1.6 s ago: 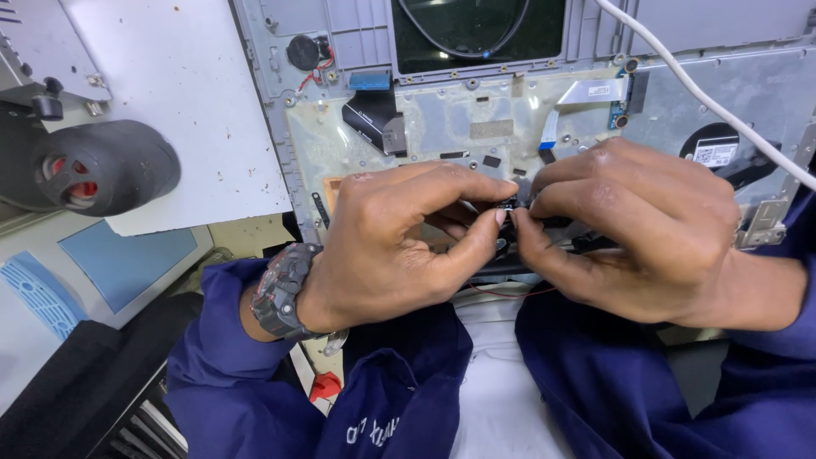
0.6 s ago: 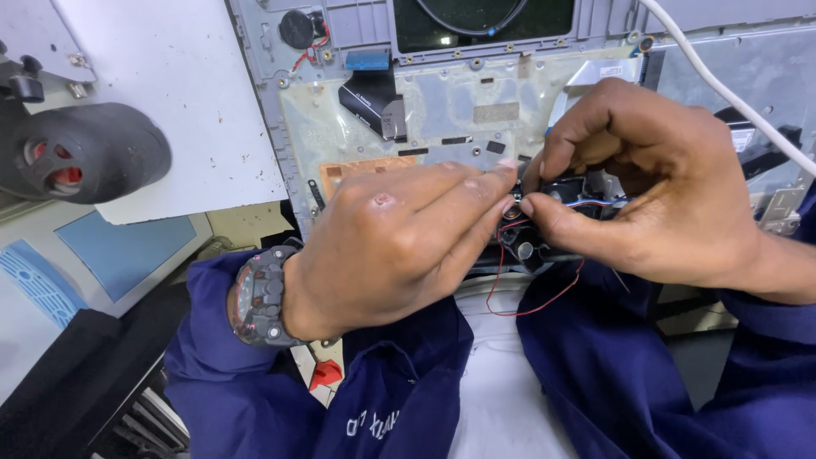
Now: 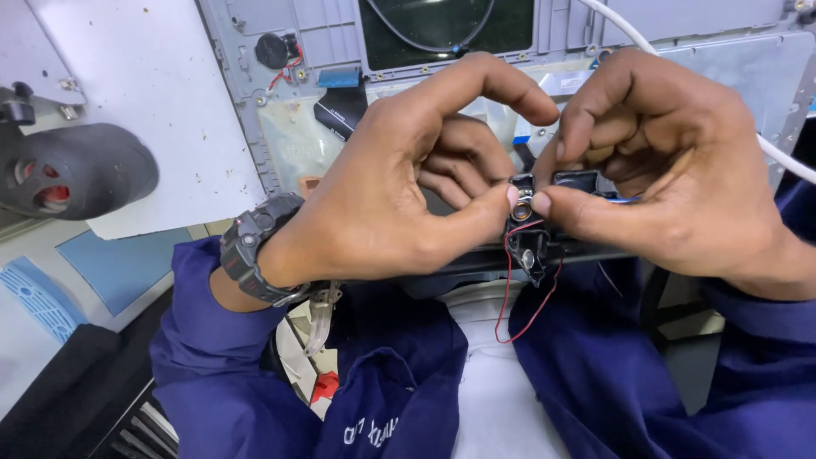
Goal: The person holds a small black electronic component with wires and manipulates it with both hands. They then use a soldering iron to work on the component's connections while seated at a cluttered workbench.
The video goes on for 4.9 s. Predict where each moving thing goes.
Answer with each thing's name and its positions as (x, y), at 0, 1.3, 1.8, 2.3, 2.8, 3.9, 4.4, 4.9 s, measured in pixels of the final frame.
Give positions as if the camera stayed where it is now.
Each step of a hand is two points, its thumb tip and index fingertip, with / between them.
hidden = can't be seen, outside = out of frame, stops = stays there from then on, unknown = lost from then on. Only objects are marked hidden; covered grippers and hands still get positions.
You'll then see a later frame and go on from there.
small black speaker module with wires: (524, 207) (509, 190) (507, 194) (510, 186) (527, 167) (506, 182) stops
left hand: (513, 189)/(545, 128) (487, 193)/(536, 126) (480, 200)/(516, 151) (484, 187)/(484, 103) (497, 163)/(524, 144) (503, 177)/(524, 173) (499, 178)/(525, 177) (504, 182)/(526, 181)
right hand: (532, 199)/(571, 150) (517, 182)/(523, 163) (518, 182)/(534, 177) (523, 170)/(522, 143) (549, 155)/(575, 102) (545, 161)/(576, 146) (542, 165)/(577, 148) (543, 160)/(569, 163)

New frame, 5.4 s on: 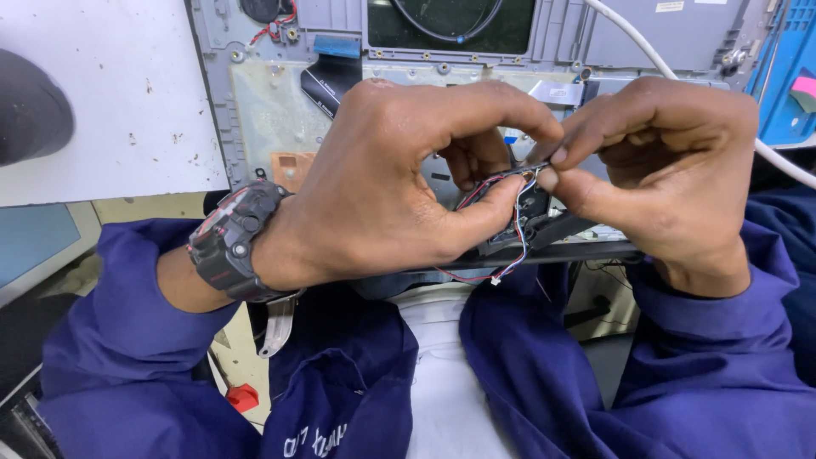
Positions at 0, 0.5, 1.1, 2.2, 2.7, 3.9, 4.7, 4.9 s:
small black speaker module with wires: (515, 176) (511, 175) (516, 173) (487, 177) stops
left hand: (515, 175)/(554, 143) (510, 181)/(537, 154) (505, 170)/(537, 134) (509, 174)/(515, 160) (509, 173)/(517, 162) (515, 172)/(527, 167) (525, 180)/(525, 172) (517, 172)/(532, 166)

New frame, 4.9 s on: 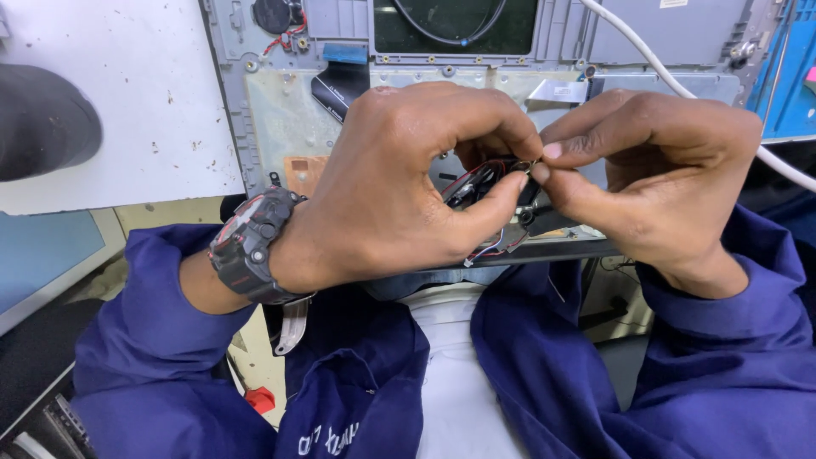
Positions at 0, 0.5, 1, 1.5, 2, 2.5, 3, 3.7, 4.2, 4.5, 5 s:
small black speaker module with wires: (492, 176) (490, 181) (486, 182) (482, 191) (560, 184) (587, 174) (585, 172) (591, 184) (578, 178) (587, 180) (589, 182)
left hand: (518, 169)/(533, 162) (509, 175)/(519, 164) (510, 177)/(514, 166) (502, 181)/(492, 187) (575, 171)/(604, 121) (615, 142)/(617, 135) (596, 150)/(592, 156) (588, 167)/(598, 163) (585, 167)/(587, 168) (604, 151)/(605, 141) (599, 158)/(604, 153)
right hand: (533, 158)/(557, 151) (525, 166)/(548, 156) (525, 161)/(544, 157) (522, 165)/(539, 174) (558, 189)/(562, 148) (583, 177)/(579, 143) (582, 165)/(577, 150) (597, 173)/(588, 176) (580, 172)/(576, 167) (584, 157)/(584, 149) (593, 160)/(593, 156)

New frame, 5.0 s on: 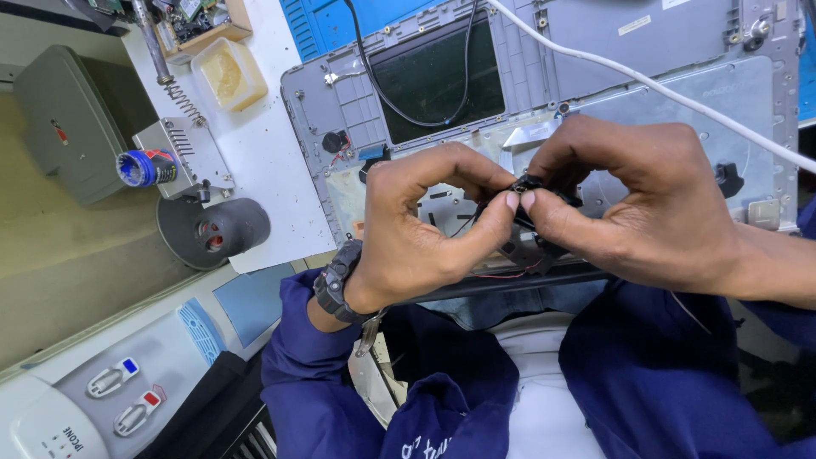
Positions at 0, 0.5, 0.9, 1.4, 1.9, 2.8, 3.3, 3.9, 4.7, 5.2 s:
small black speaker module with wires: (522, 209) (519, 215) (525, 217) (526, 218) (515, 214) (512, 214) (491, 209) (486, 183) (492, 192) (487, 199)
left hand: (511, 192)/(513, 187) (507, 203)/(510, 203) (517, 209)/(519, 197) (524, 205)/(522, 196) (510, 201)/(510, 194) (508, 201)/(508, 193) (494, 206)/(492, 204) (475, 193)/(486, 185) (478, 197)/(490, 194) (475, 208)/(475, 208)
right hand: (530, 190)/(535, 186) (532, 201)/(534, 197) (538, 200)/(543, 201) (543, 197)/(546, 196) (532, 202)/(539, 193) (530, 206)/(537, 189) (526, 209)/(533, 189) (536, 177)/(555, 164) (539, 189)/(568, 180) (535, 197)/(557, 185)

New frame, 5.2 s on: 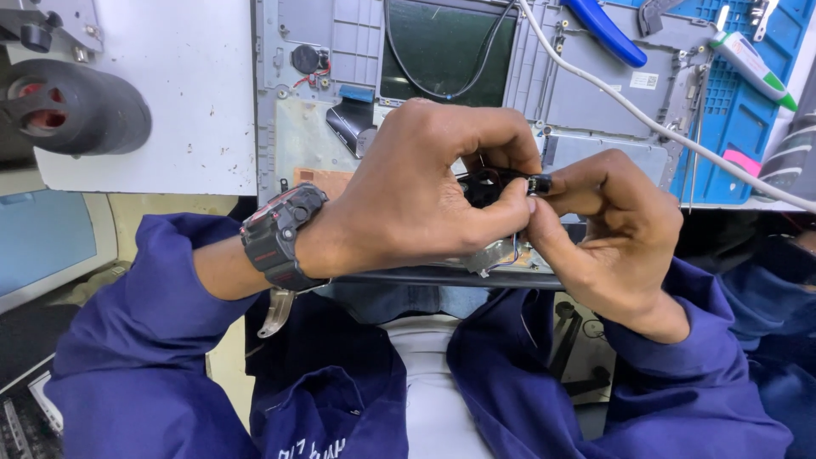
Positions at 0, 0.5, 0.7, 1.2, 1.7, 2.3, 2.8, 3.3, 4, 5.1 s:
small black speaker module with wires: (502, 185) (494, 183) (495, 182) (503, 182) (516, 195) (449, 157) (453, 179) (461, 207) stops
metal tweezers: (696, 134) (696, 134) (696, 134) (696, 134) (696, 134) hidden hidden (680, 251) (522, 225) (507, 208)
left hand: (519, 187)/(519, 187) (514, 194)/(518, 186) (513, 192)/(521, 184) (527, 190)/(524, 191) (538, 203)/(538, 203) (471, 162)/(476, 154) (468, 189)/(476, 192) (468, 228)/(460, 207) (476, 210)/(487, 206) (469, 208)/(482, 206)
right hand: (529, 198)/(553, 192) (526, 200)/(553, 196) (525, 200)/(553, 196) (535, 199)/(559, 193) (550, 206)/(566, 198) (705, 138)/(712, 145) unknown

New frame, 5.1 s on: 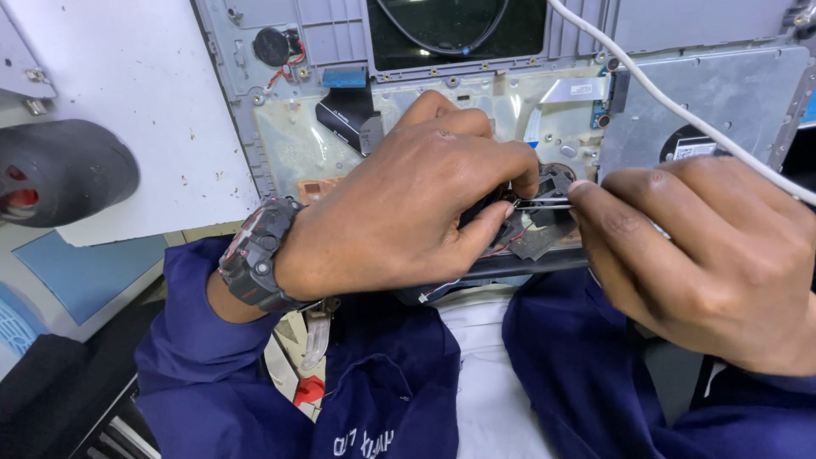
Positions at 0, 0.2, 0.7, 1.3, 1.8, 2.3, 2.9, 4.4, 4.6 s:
metal tweezers: (551, 204) (551, 200) (546, 199) (553, 194) (591, 185) (589, 187) (581, 193) (521, 215) (520, 216)
left hand: (500, 209)/(517, 204) (499, 208)/(514, 204) (500, 207)/(510, 203) (487, 204)/(540, 184) (505, 185)/(559, 171) (505, 185)/(565, 180) (500, 196)/(569, 175) (503, 201)/(512, 194) (501, 201)/(510, 196)
right hand: (572, 203)/(581, 191) (570, 193)/(580, 187) (580, 191)/(572, 190) (567, 190)/(564, 191) (578, 190)/(573, 181) (559, 184)/(572, 196) (552, 188)/(557, 189) (551, 196)/(563, 194) (552, 192)/(565, 193)

